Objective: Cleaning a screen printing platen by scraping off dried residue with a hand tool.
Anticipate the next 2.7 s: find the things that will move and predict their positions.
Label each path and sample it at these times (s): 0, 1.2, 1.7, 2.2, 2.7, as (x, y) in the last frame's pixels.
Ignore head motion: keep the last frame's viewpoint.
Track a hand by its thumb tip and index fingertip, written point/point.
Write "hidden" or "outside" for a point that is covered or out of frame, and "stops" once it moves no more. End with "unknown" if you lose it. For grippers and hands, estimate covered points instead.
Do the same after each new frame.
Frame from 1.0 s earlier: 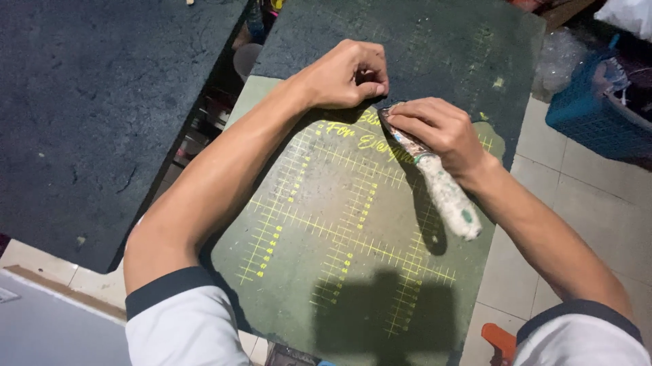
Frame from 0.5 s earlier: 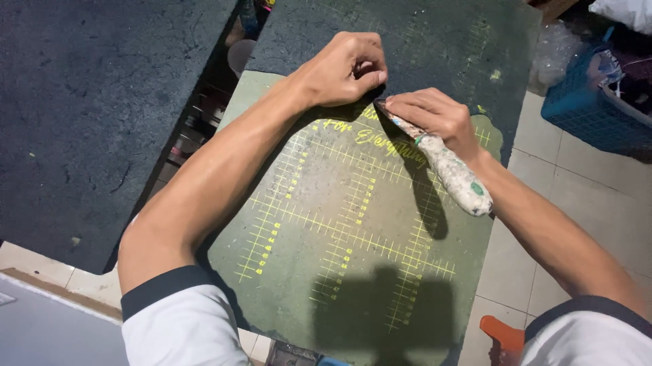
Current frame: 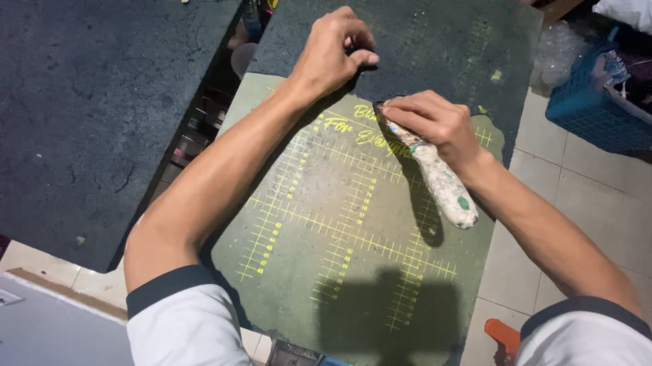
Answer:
paint-stained scraper with white handle: (431, 168) (437, 165) (437, 166) (443, 162) (441, 159)
left hand: (379, 57)/(369, 51) (391, 76)/(387, 71) (389, 94)/(393, 70) (387, 90)/(393, 69) (386, 86)/(392, 70)
right hand: (394, 118)/(385, 109) (401, 115)/(400, 111) (400, 115)/(397, 108) (400, 123)/(395, 109) (400, 117)/(396, 104)

